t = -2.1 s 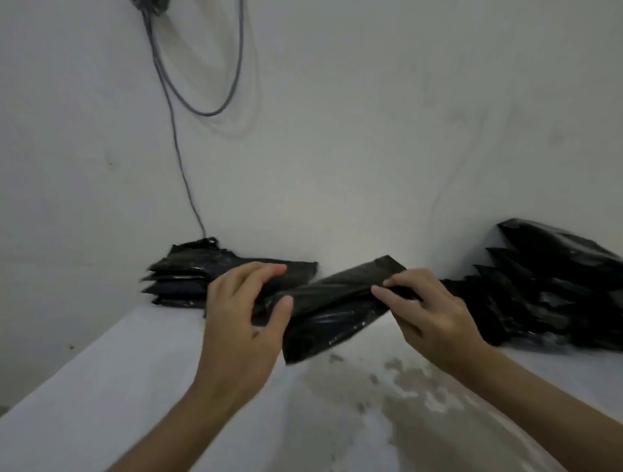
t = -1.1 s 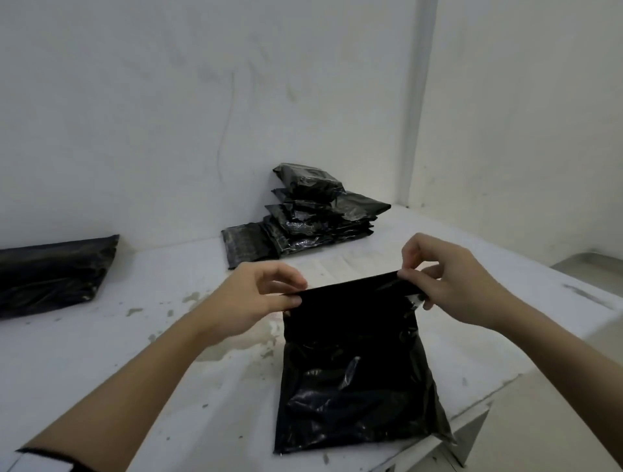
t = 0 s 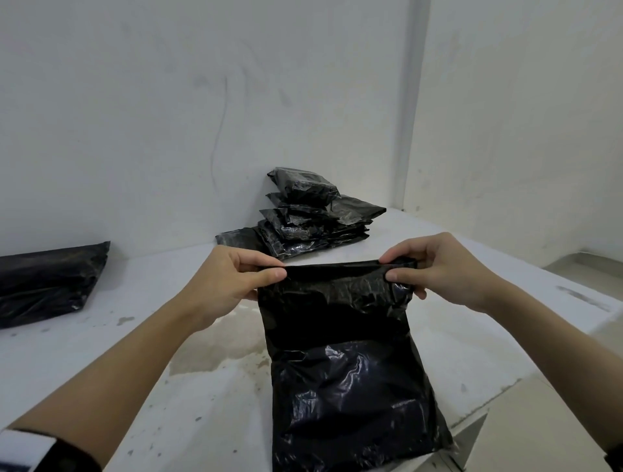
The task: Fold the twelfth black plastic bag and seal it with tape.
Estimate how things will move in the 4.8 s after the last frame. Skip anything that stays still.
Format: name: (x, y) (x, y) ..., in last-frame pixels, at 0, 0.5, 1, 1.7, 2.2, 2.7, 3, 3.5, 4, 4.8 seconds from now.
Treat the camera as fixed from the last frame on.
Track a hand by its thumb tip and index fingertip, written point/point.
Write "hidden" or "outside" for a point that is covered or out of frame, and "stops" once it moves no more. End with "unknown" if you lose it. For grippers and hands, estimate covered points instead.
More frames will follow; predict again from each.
black plastic bag: (346, 365) (347, 363) (344, 321) (274, 258) (304, 251) (384, 306) (383, 308) (388, 306) (353, 341) (337, 347)
left hand: (282, 274)/(288, 268) (279, 268)/(285, 261) (371, 208)/(346, 193) (216, 120)/(239, 124) (232, 142)/(258, 147) (320, 197)/(341, 198) (314, 189)/(337, 196) (302, 183)/(327, 187) (280, 232)/(295, 230) (268, 264)/(277, 256)
right hand: (387, 276)/(381, 266) (384, 270)/(383, 258) (339, 179)/(337, 183) (345, 138)/(327, 157) (385, 155)/(373, 163) (476, 214)/(463, 215) (472, 209)/(456, 212) (478, 188)/(485, 195) (411, 227)/(403, 233) (388, 257)/(384, 252)

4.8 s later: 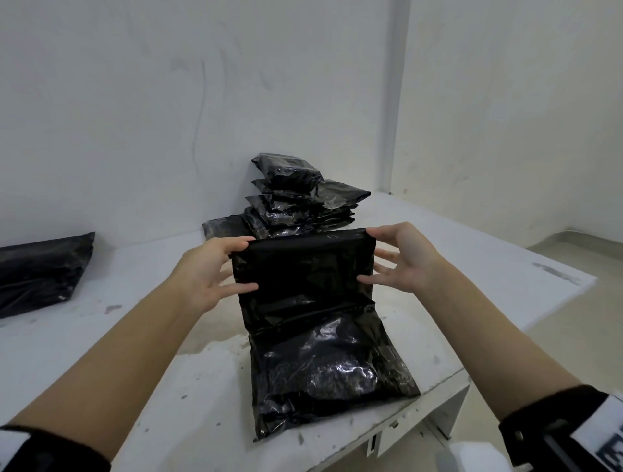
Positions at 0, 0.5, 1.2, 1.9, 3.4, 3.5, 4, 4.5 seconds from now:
black plastic bag: (316, 326) (316, 332) (315, 333) (320, 357) (317, 366) stops
left hand: (247, 249)/(257, 241) (251, 263)/(261, 253) (248, 264)/(260, 255) (251, 306)/(267, 308) (309, 363)/(280, 313) (309, 376)/(280, 317) (301, 388)/(326, 345) (296, 392)/(316, 338)
right hand: (366, 239)/(362, 234) (360, 252)/(357, 248) (356, 254)/(354, 250) (381, 296)/(379, 298) (337, 347)/(326, 307) (336, 354)/(324, 309) (354, 347)/(348, 340) (372, 347)/(359, 341)

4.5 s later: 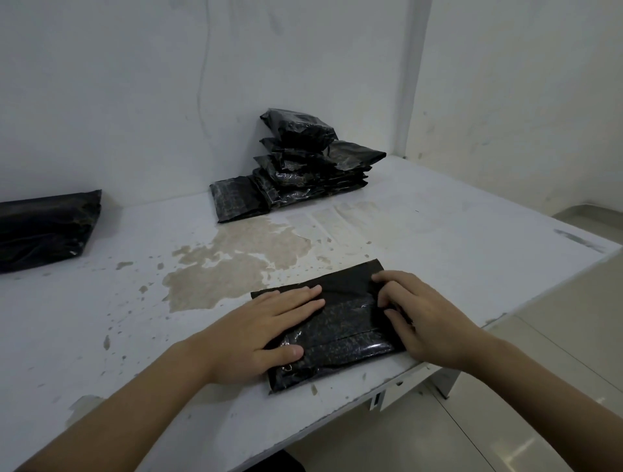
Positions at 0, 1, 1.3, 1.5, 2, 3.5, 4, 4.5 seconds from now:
black plastic bag: (331, 326) (336, 321) (322, 327) (303, 328) (286, 318) stops
left hand: (310, 346)/(330, 295) (331, 360)/(356, 319) (316, 369)/(345, 329) (290, 363)/(320, 329) (273, 348)/(298, 320) (269, 351)/(298, 316) stops
right hand: (387, 307)/(372, 301) (382, 306)/(348, 285) (341, 238)/(330, 238) (316, 213)/(300, 211) (307, 215)/(282, 217) (332, 198)/(309, 204) (341, 193)/(314, 199) (341, 189)/(318, 197)

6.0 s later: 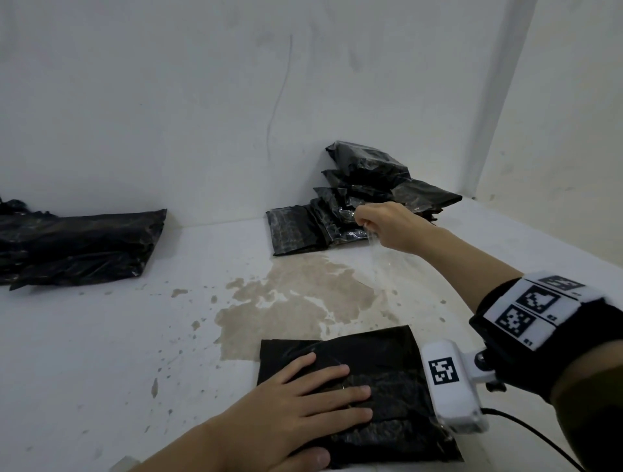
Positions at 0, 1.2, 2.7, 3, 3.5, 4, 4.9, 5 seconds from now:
black plastic bag: (352, 399) (352, 397) (338, 412) stops
left hand: (332, 442)/(365, 405) (333, 434)/(364, 401) (310, 454)/(349, 423) stops
right hand: (378, 223)/(368, 226) (383, 293)/(364, 298) (403, 311)/(372, 313) (408, 316)/(388, 318) (381, 322)/(386, 319) (387, 319)/(378, 322) (398, 314)/(392, 320) (399, 314)/(401, 317)

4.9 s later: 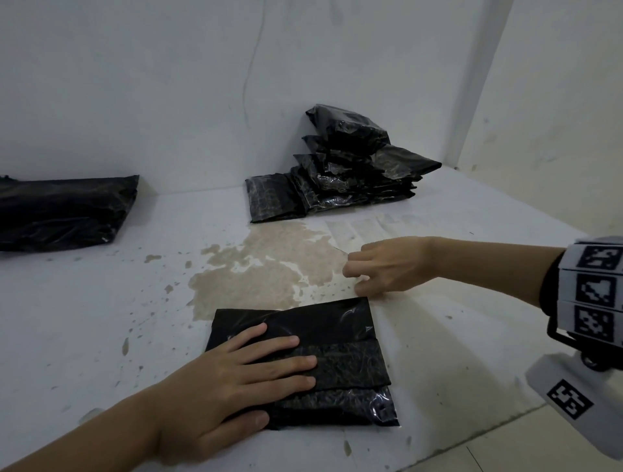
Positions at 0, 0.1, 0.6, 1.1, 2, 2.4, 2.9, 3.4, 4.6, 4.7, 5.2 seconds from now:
clear tape strip: hidden hidden hidden hidden hidden hidden hidden hidden (351, 251) (353, 251) (340, 206)
right hand: (372, 277)/(365, 283) (372, 277)/(373, 279) (389, 292)/(367, 298) (350, 280)/(371, 279) (364, 281)/(374, 280) (357, 277)/(381, 283) (365, 276)/(378, 280) (366, 291)/(389, 295) (379, 260)/(366, 249) (381, 252)/(366, 249) (345, 169)/(334, 179)

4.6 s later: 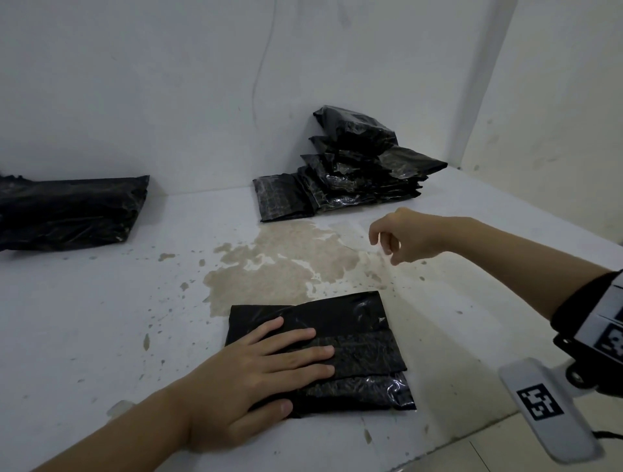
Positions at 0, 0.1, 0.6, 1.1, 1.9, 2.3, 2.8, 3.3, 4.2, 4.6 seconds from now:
black plastic bag: (317, 355) (317, 355) (319, 357) (317, 356) (315, 372) stops
clear tape strip: (362, 249) (364, 249) (351, 205) (339, 158) (320, 204) (353, 220) (323, 227) (308, 224) (319, 332) (310, 355)
left hand: (296, 392)/(334, 358) (296, 391)/(334, 358) (298, 390)/(336, 361) (299, 390)/(331, 359) (263, 272)/(315, 317) (286, 294)/(285, 307) (255, 278)/(290, 297) (285, 305)/(294, 317) (229, 327)/(230, 305) (224, 341)/(229, 325)
right hand: (390, 258)/(377, 248) (391, 250)/(377, 247) (356, 169)/(345, 178) (357, 94)/(354, 94) (355, 171)/(366, 162) (397, 202)/(415, 204) (348, 149)/(365, 154) (335, 169)/(344, 162) (418, 336)/(419, 342) (409, 350)/(415, 361)

